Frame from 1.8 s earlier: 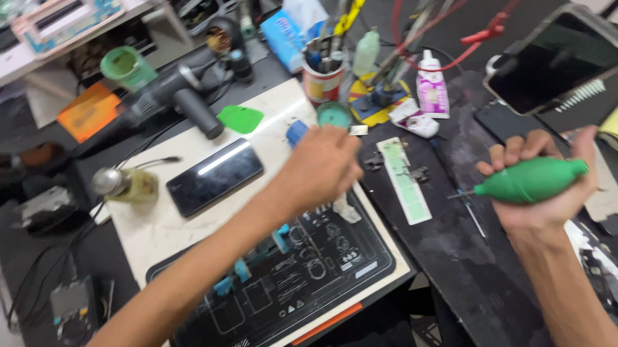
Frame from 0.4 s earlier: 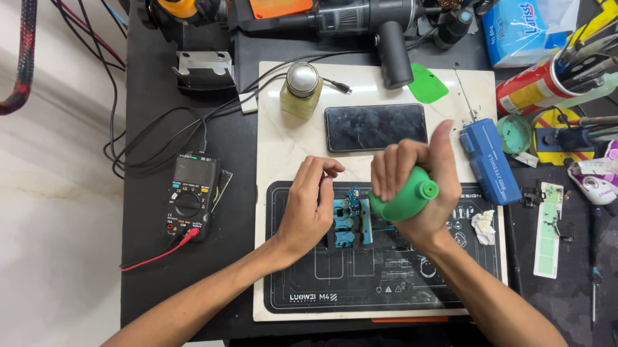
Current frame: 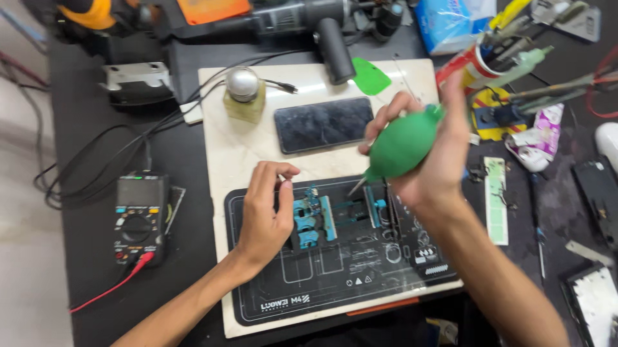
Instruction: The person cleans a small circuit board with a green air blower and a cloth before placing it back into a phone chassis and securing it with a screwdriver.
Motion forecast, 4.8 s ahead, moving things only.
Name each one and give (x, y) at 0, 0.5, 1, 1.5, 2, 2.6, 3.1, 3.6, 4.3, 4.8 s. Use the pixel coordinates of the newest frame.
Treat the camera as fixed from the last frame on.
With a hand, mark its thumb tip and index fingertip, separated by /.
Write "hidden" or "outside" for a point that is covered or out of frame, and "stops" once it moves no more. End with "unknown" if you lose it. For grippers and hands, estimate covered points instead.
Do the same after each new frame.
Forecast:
green rubber air blower: (403, 145) (382, 175) (268, 151) (224, 155) (234, 156) (234, 149) (240, 133) (246, 120) (235, 164) (247, 158)
crumpled white cloth: (439, 202) (438, 199) (436, 196) (341, 186) (328, 184) (340, 174) (339, 172) (343, 172) (320, 142) (285, 95)
yellowish solvent bottle with metal flip lid: (244, 94) (244, 94) (244, 94) (244, 94) (244, 94) (244, 94) (244, 94) (244, 94) (244, 94) (257, 104)
left hand: (287, 183)/(293, 173) (388, 211)/(380, 139) (280, 169)/(272, 119) (242, 156)/(239, 132) (242, 161)/(244, 136) (244, 87)/(224, 68) (248, 84)/(239, 73) (254, 76)/(234, 80) (251, 126)/(212, 66) (266, 125)/(243, 85)
right hand: (471, 73)/(398, 116) (384, 207)/(402, 135) (440, 210)/(443, 192) (361, 202)/(344, 184) (347, 212)/(326, 184) (357, 194)/(338, 173) (359, 193)/(339, 167) (359, 190)/(341, 165) (340, 160)/(322, 140) (300, 111)/(283, 92)

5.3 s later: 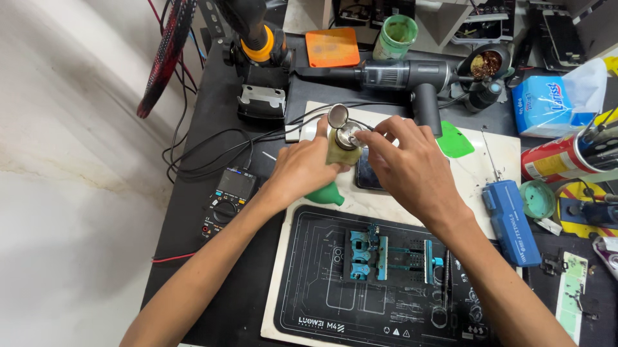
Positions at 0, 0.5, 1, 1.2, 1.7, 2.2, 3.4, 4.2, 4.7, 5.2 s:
green rubber air blower: (322, 194) (319, 238) (311, 271) stops
crumpled white cloth: (353, 137) (364, 149) (377, 227) (374, 223) (401, 211) (398, 219) (385, 222) (390, 222) (397, 221) (372, 229)
left hand: (349, 169)/(317, 117) (342, 196)/(321, 187) (352, 253)/(329, 218) (348, 252)/(329, 220) (348, 250)/(324, 226) (348, 249)/(325, 228) (349, 247)/(325, 229) (349, 243)/(324, 231) stops
right hand: (372, 152)/(360, 136) (383, 167)/(369, 149) (385, 255)/(375, 228) (382, 247)/(375, 223) (406, 225)/(399, 209) (401, 231)/(395, 215) (386, 224)/(388, 218) (401, 225)/(392, 216) (405, 227)/(398, 217) (385, 243)/(378, 233)

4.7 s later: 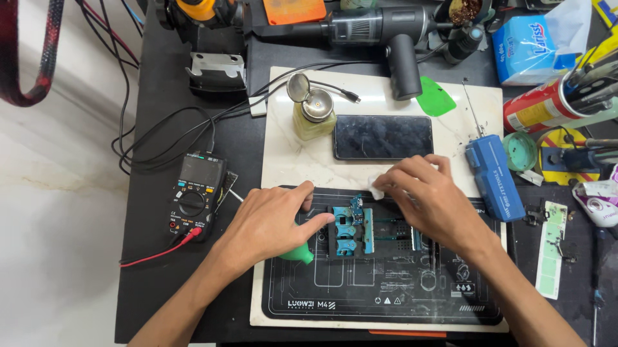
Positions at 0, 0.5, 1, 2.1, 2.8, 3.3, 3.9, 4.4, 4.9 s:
green rubber air blower: (295, 253) (295, 253) (294, 252) (295, 251) (294, 253) (294, 253) (284, 209) (321, 190) (331, 191)
crumpled white cloth: (378, 191) (353, 202) (369, 198) (350, 199) (350, 199) (354, 198) (404, 174) (407, 175) (409, 177)
left hand: (330, 220)/(302, 209) (329, 219)/(301, 209) (328, 219)/(301, 209) (328, 219)/(302, 209) (327, 220)/(301, 209) (328, 219)/(301, 210) (266, 153)/(306, 213) (318, 124)/(325, 188) (324, 138)/(337, 190)
right hand: (387, 196)/(378, 187) (368, 215)/(359, 206) (384, 207)/(375, 198) (360, 218)/(357, 206) (360, 214)/(358, 203) (370, 203)/(367, 193) (412, 181)/(410, 174) (417, 183)/(416, 176) (419, 185)/(418, 176)

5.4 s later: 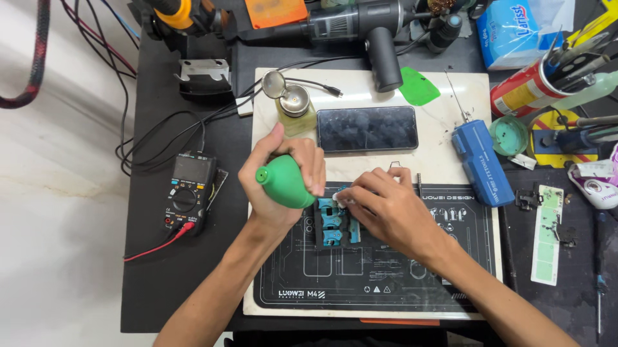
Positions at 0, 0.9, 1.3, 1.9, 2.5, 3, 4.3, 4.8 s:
green rubber air blower: (287, 181) (275, 186) (290, 195) (288, 175) (289, 174) (291, 176) (299, 179) (303, 191)
crumpled white cloth: (340, 198) (387, 152) stops
metal tweezers: (419, 185) (419, 185) (425, 211) (400, 184) (399, 187) (399, 187) (399, 184) (455, 174)
left hand: (272, 127)/(292, 177) (266, 132)/(305, 179) (293, 139)/(317, 192) (283, 130)/(315, 173) (284, 130)/(316, 173) (286, 130)/(318, 176) (290, 131)/(321, 178) (295, 141)/(313, 191)
right hand: (348, 211)/(342, 200) (405, 192)/(411, 182) (424, 227)/(435, 204) (390, 196)/(392, 181) (388, 198)/(391, 185) (390, 196)/(391, 184) (393, 193)/(395, 183) (446, 198)/(448, 159)

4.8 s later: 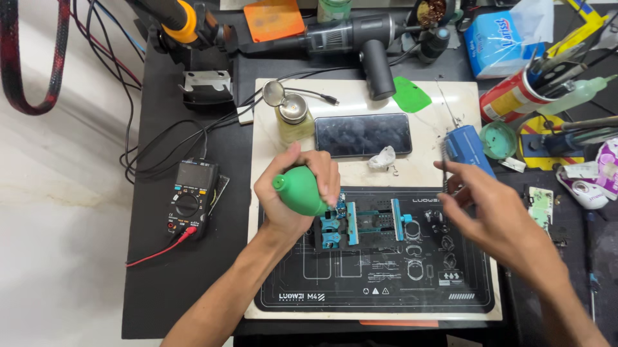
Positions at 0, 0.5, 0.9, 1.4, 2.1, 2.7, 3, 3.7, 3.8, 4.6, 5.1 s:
green rubber air blower: (299, 191) (301, 192) (301, 195) (295, 191) (384, 172) (454, 165) (430, 156) stops
crumpled white cloth: (382, 158) (382, 158) (382, 158) (382, 158) (382, 158) (382, 158) (382, 158) (363, 159) (355, 155) (287, 102) (289, 105)
metal tweezers: (445, 175) (427, 189) stops
left hand: (292, 146)/(309, 194) (286, 144)/(315, 188) (290, 146)/(321, 192) (283, 144)/(316, 187) (359, 125)/(393, 154) (364, 191)/(356, 183) (330, 210)/(324, 202) (336, 224)/(329, 210) (336, 223)/(328, 208) (335, 214)/(328, 207) (342, 217)/(333, 206)
right hand: (439, 201)/(440, 163) (437, 246)/(413, 212) (435, 248)/(404, 199) (432, 229)/(401, 202) (425, 226)/(439, 177) (437, 180)/(463, 149) (396, 181)/(396, 157) (370, 163)/(363, 160) (362, 171)/(354, 158) (288, 105)/(287, 94) (303, 115)/(289, 97)

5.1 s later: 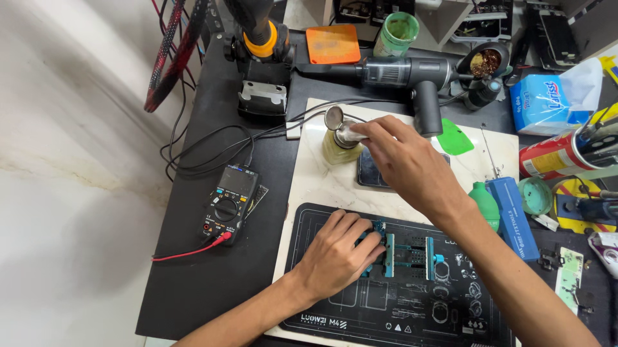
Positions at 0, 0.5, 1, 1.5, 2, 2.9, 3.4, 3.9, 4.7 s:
crumpled white cloth: (351, 134) (350, 131) (348, 135) (350, 136) (429, 177) (410, 232) (414, 234) (407, 241) (402, 230)
small blue circuit board: (380, 229) (380, 229) (380, 229) (382, 228) (382, 226) (391, 229) (393, 232) (393, 228) (380, 225)
left hand: (381, 250)/(374, 238) (384, 252)/(374, 243) (380, 251)/(373, 243) (381, 251)/(373, 243) (379, 247)/(375, 238) (382, 224)/(379, 226) (390, 231)/(384, 227) (391, 233)/(389, 225) (371, 215)/(373, 217)
right hand: (366, 146)/(355, 127) (372, 150)/(359, 127) (375, 155)/(354, 130) (375, 157)/(353, 132) (442, 188)/(432, 167) (420, 234)/(407, 226) (404, 245)/(404, 231) (400, 241)/(403, 239) (404, 228)/(395, 221)

